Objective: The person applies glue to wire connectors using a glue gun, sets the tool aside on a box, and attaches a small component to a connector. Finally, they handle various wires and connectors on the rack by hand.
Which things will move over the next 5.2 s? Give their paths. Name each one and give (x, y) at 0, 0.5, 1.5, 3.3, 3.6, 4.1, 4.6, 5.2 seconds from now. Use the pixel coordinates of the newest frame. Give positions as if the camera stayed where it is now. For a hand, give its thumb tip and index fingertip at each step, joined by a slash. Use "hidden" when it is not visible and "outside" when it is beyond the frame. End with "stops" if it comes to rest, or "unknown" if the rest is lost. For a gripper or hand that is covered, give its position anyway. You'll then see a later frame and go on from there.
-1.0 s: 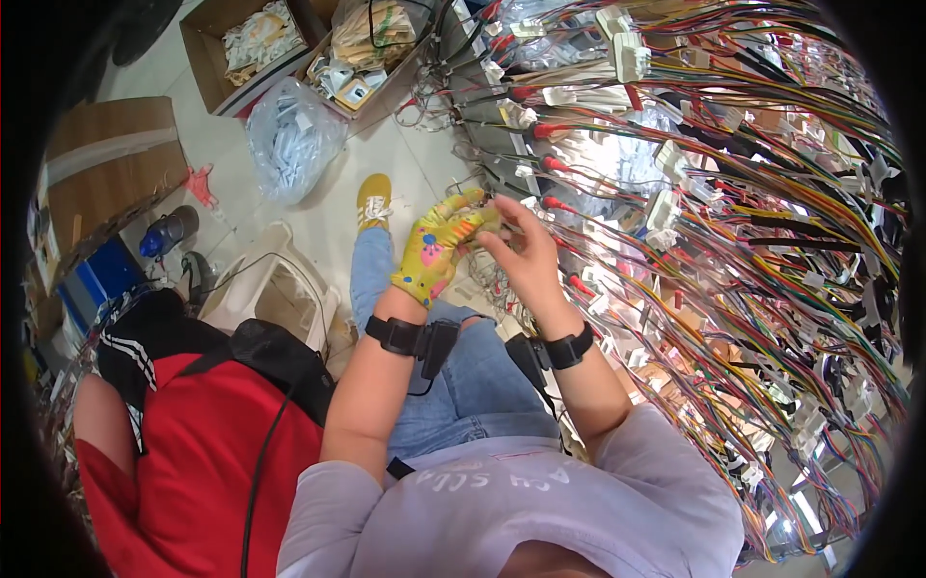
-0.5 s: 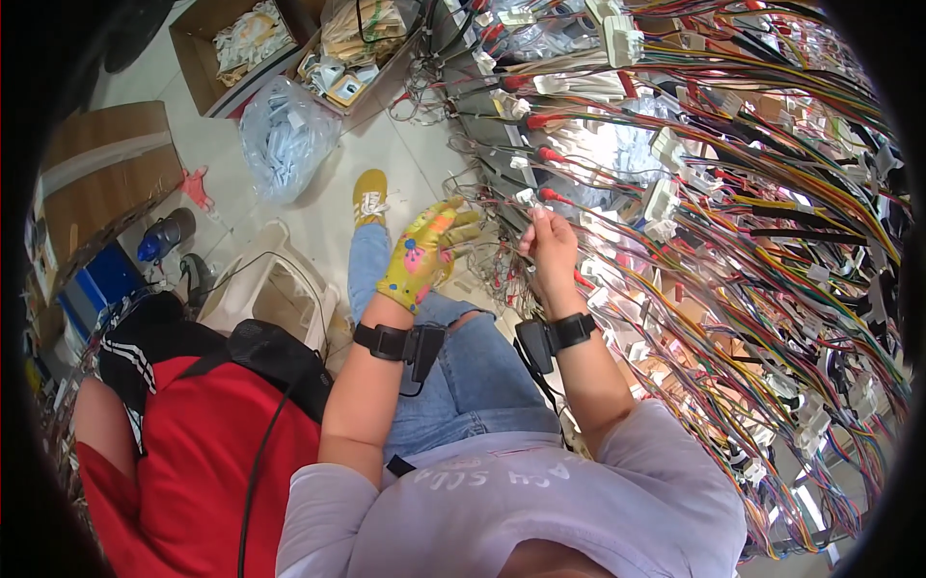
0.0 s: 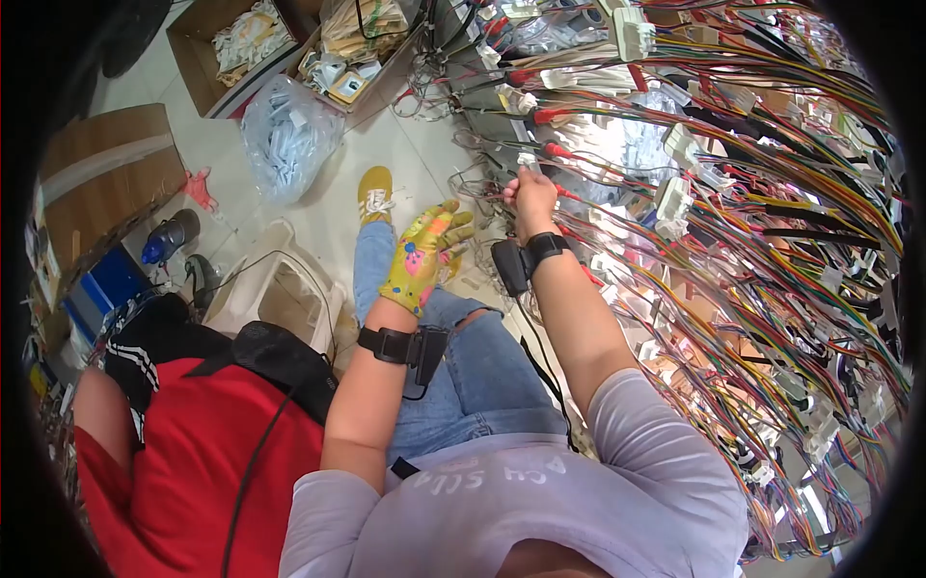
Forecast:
left hand: (427, 211)/(458, 208) (443, 209)/(454, 198) (555, 294)/(570, 279) (547, 326)/(547, 299) (540, 307)/(539, 293) (436, 256)/(445, 234) (330, 184)/(339, 159) (460, 241)/(464, 227)
right hand: (521, 166)/(516, 171) (510, 192)/(507, 198) (531, 326)/(527, 333) (601, 330)/(558, 311) (606, 335)/(562, 305) (640, 320)/(611, 294) (658, 372)/(656, 372) (660, 419)/(655, 417)

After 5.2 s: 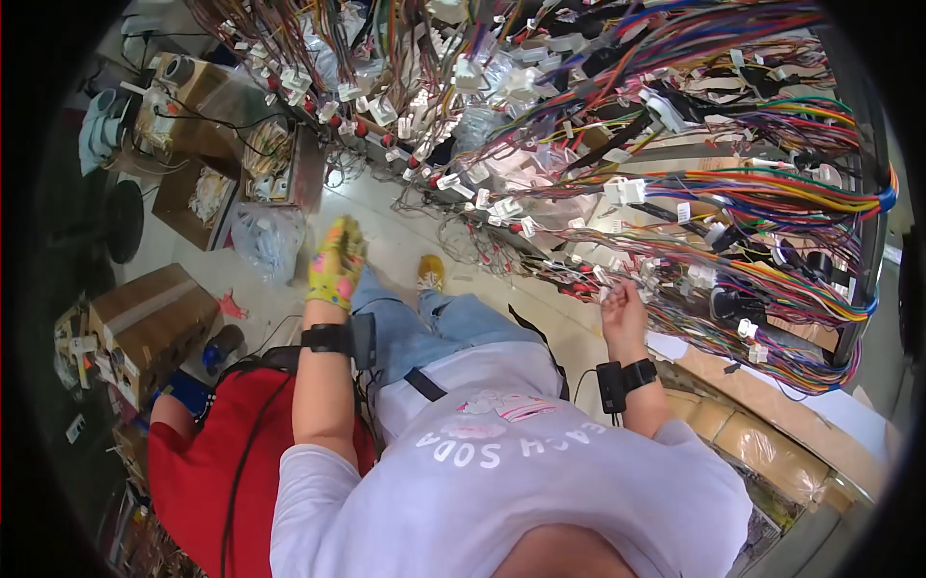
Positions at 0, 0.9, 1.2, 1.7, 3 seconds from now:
left hand: (336, 222)/(343, 216) (372, 219)/(384, 208) (316, 228)/(320, 220) (318, 226)/(326, 221) (221, 187)/(217, 175)
right hand: (631, 277)/(624, 277) (543, 274)/(536, 263) (451, 256)/(447, 229) (382, 208)/(386, 196) (264, 129)/(264, 141)

